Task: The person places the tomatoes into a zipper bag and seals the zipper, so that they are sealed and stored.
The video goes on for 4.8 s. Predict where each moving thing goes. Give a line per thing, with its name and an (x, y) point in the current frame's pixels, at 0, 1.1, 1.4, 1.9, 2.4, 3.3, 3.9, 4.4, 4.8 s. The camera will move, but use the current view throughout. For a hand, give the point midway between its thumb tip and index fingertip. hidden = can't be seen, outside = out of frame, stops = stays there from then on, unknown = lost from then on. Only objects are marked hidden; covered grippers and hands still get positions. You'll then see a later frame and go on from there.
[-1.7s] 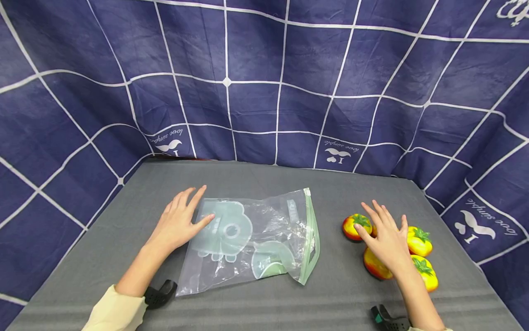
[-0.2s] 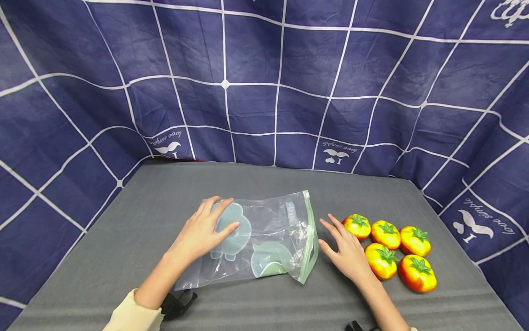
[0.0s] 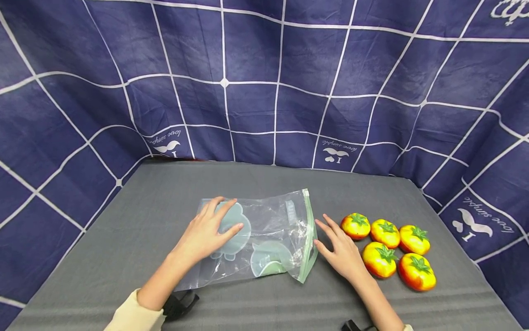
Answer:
right hand: (314, 234) (308, 243) stops

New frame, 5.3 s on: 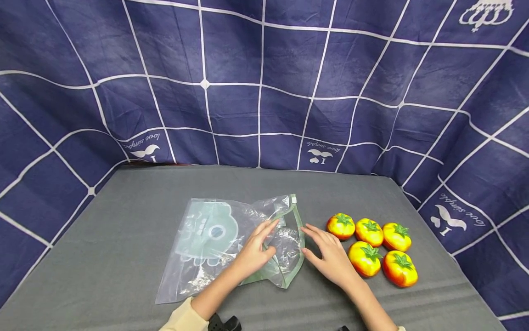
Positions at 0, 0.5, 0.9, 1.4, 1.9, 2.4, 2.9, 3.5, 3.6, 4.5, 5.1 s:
yellow-red tomato: (399, 268) (399, 268) (399, 268) (399, 268) (399, 268) (399, 267) (397, 268) (411, 267) (410, 266) (360, 236) (318, 229)
right hand: (300, 243) (333, 244) (366, 248) (403, 257) (408, 263) (399, 265) (400, 268) (413, 266) (413, 265) (361, 242) (315, 236)

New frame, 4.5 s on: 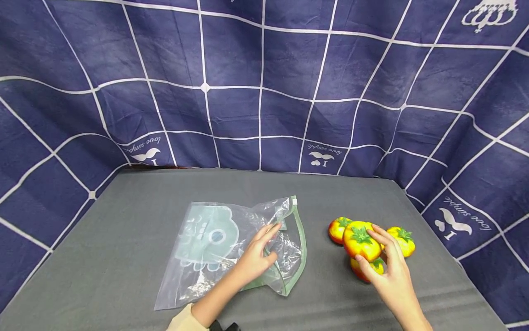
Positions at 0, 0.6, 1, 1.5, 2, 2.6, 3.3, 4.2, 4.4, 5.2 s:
yellow-red tomato: (362, 241) (319, 234) (298, 230) (292, 230) (288, 231) (287, 230) (279, 229) (273, 231) stops
right hand: (363, 247) (316, 240) (295, 234) (289, 233) (288, 234) (287, 235) (278, 233) (279, 233) (288, 235) (326, 247)

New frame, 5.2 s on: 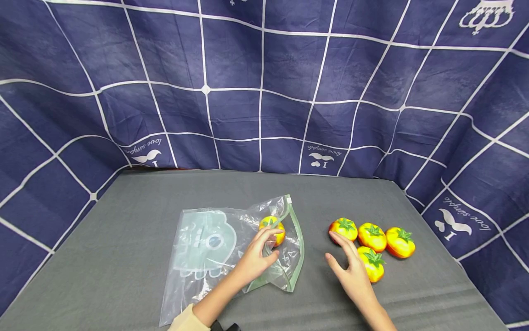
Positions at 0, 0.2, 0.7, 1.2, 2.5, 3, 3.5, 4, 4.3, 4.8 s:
yellow-red tomato: (369, 265) (369, 265) (369, 265) (367, 264) (348, 263) (338, 244) (314, 228) (302, 224) (301, 227) (301, 229)
right hand: (326, 247) (338, 251) (369, 253) (374, 262) (347, 264) (337, 249) (312, 232) (299, 227) (298, 229) (298, 233)

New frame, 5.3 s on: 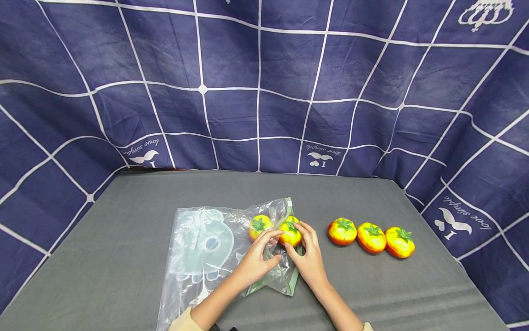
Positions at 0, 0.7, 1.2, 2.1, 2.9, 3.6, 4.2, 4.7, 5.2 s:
yellow-red tomato: (261, 229) (255, 229) (252, 229) (247, 229) stops
yellow-red tomato: (290, 232) (282, 232) (279, 232) stops
right hand: (287, 237) (282, 240) (280, 242) (283, 240) (283, 239) (284, 237) (298, 237) (333, 238) (371, 231)

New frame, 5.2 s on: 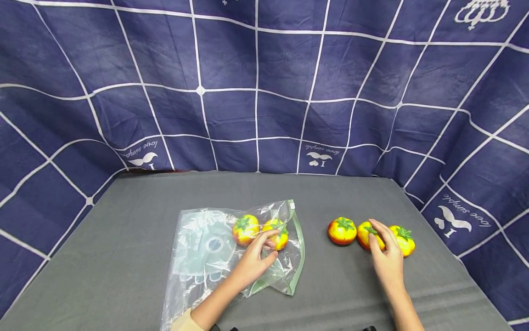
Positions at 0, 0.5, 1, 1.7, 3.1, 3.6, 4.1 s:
yellow-red tomato: (401, 241) (401, 241) (398, 240) (395, 239) (383, 229) (337, 236) (310, 244)
right hand: (371, 230) (398, 227) (405, 237) (399, 238) (378, 236) (332, 245) (306, 254)

